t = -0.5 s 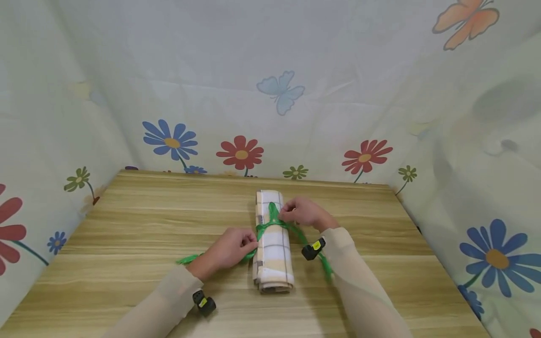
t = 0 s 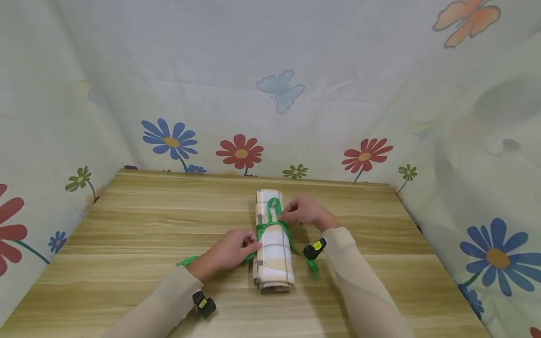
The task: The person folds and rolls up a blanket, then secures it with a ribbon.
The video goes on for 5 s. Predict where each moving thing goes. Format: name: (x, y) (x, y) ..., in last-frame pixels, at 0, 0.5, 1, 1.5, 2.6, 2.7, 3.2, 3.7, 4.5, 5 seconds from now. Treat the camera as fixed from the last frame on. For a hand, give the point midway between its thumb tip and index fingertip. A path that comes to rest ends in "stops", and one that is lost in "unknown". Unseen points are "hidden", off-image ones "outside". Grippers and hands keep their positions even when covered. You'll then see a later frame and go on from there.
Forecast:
left hand: (254, 244) (253, 245) (252, 246) (253, 245) (249, 234) (251, 233) (254, 232) (250, 229) (234, 227) (242, 230)
right hand: (276, 214) (276, 205) (278, 205) (281, 205) unknown

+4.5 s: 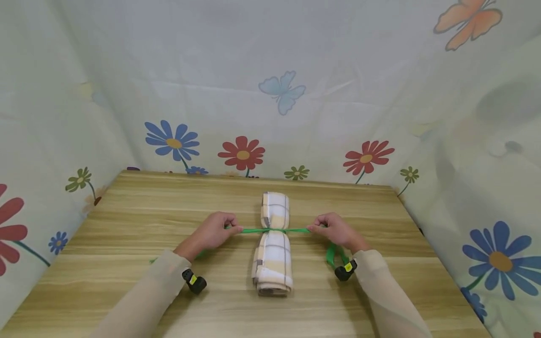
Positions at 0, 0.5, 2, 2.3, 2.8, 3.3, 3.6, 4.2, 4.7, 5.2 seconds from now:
left hand: (235, 229) (243, 231) (260, 226) (265, 223) (267, 218) (269, 215) (271, 214) (266, 215) (263, 215) (262, 219)
right hand: (305, 230) (297, 228) (286, 232) (285, 233) (284, 237) (285, 240) (288, 243) (295, 243) (318, 246) (360, 245)

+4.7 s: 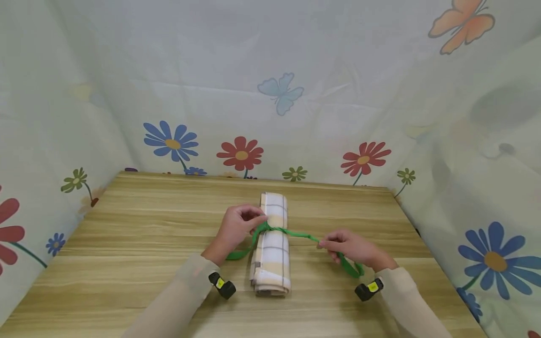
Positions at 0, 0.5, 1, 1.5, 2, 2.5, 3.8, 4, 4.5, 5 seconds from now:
left hand: (262, 215) (261, 220) (257, 226) (259, 225) (261, 224) (261, 220) (268, 214) (265, 208) (249, 192) (251, 206)
right hand: (316, 246) (357, 245) (317, 189) (260, 173) (266, 184) (282, 188) (263, 217) (264, 217) (269, 217) (272, 216)

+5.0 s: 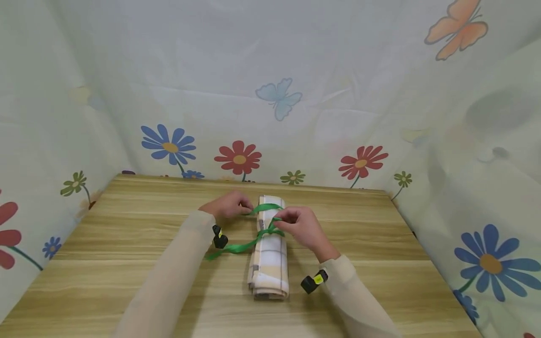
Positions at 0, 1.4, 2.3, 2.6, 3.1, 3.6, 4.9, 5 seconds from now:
left hand: (248, 210) (243, 240) (268, 229) (275, 252) (255, 231) (263, 214) stops
right hand: (268, 221) (272, 219) (271, 215) (270, 215) (269, 216) (266, 218) (267, 244) (268, 246)

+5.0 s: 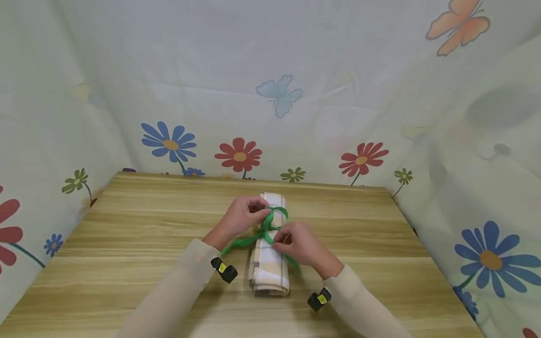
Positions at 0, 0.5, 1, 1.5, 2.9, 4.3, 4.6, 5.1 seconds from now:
right hand: (268, 243) (291, 259) (300, 250) (271, 235) (273, 221) (272, 224) stops

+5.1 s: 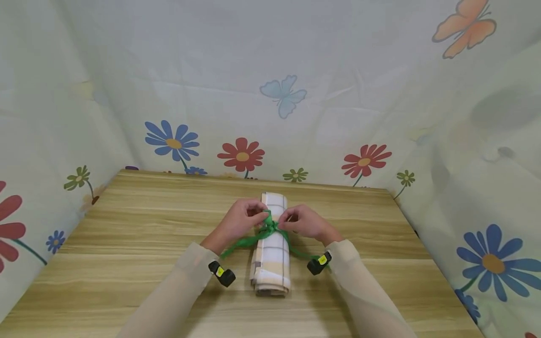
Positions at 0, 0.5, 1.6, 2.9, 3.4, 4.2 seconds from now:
left hand: (265, 213) (262, 214) (261, 216) (262, 217) (262, 217) (260, 223)

